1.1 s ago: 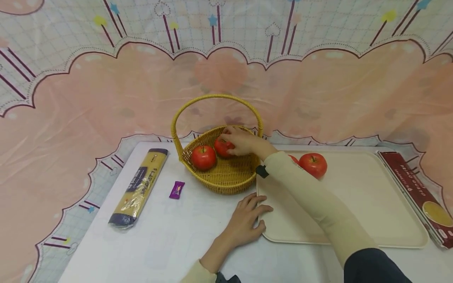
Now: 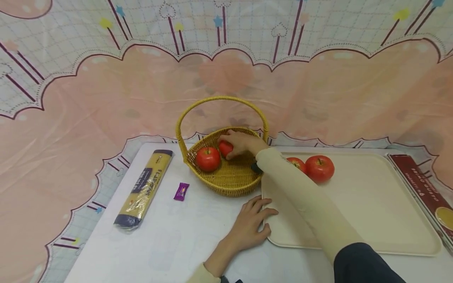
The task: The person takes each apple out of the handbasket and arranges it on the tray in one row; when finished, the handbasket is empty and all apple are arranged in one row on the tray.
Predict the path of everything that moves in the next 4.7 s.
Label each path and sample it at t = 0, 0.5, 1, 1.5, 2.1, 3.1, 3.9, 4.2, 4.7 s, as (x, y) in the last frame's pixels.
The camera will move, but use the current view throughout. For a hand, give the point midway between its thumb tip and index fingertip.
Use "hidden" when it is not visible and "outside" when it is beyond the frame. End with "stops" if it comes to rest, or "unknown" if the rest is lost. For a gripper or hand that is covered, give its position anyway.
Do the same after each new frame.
red apple: (228, 149) (228, 149) (229, 149) (230, 149) (232, 150) (243, 155) (250, 158) (253, 159) (262, 160)
right hand: (218, 151) (219, 151) (219, 151) (219, 150) (222, 149) (230, 155) (238, 156) (242, 158) (250, 159)

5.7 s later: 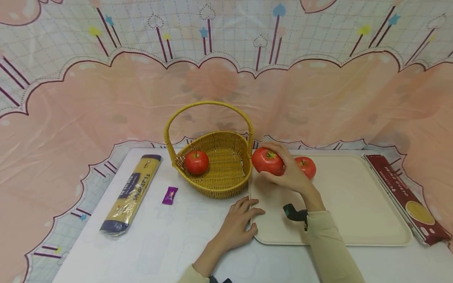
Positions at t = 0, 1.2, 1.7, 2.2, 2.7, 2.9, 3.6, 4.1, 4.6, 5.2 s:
red apple: (268, 161) (287, 160) (296, 159) (303, 157) (309, 156) (311, 155) (320, 155) (324, 157) (327, 160) (327, 166)
right hand: (257, 160) (276, 157) (286, 156) (293, 154) (299, 152) (302, 151) (313, 150) (317, 151) (321, 153) (322, 158)

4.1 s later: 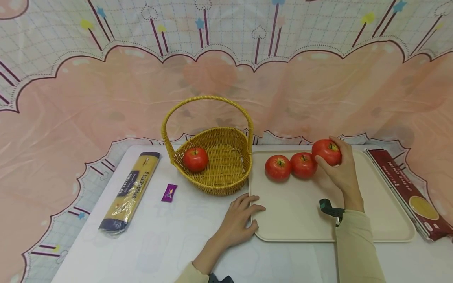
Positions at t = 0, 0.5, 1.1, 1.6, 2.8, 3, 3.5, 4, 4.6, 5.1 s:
red apple: (326, 153) (329, 156) (329, 162) stops
right hand: (318, 146) (323, 149) (324, 154) (322, 157) (322, 151) (321, 151) (306, 148) (282, 149) (254, 146) (237, 146)

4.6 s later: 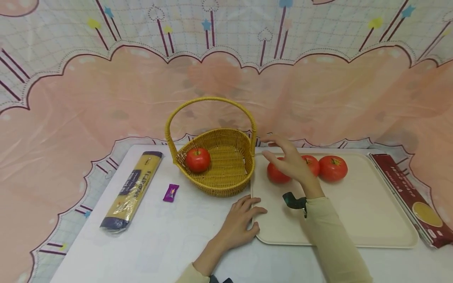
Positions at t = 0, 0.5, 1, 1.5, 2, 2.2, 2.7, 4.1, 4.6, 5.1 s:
right hand: (258, 148) (240, 148) (227, 148) (218, 145) (208, 146) (206, 148) (197, 153) unknown

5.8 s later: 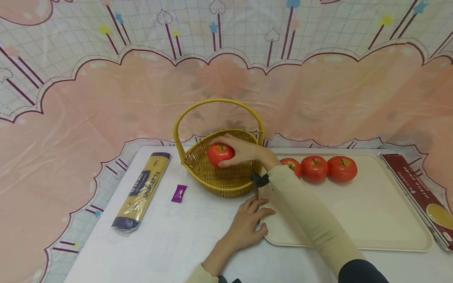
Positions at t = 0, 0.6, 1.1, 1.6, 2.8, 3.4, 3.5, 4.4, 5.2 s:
red apple: (221, 155) (230, 155) (241, 156) (251, 158) (281, 161) (299, 157) (301, 157) (322, 152) (336, 152)
right hand: (211, 155) (219, 154) (230, 155) (240, 157) (272, 160) (289, 155) (291, 154) (312, 149) (327, 147)

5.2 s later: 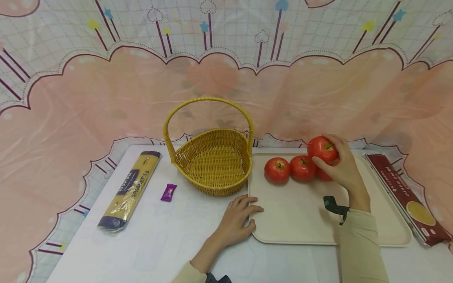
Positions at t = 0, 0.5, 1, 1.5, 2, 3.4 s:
red apple: (323, 151) (332, 151) (344, 151) (352, 154) (356, 159) (354, 168)
right hand: (314, 147) (322, 146) (336, 145) (345, 148) (350, 151) (351, 160)

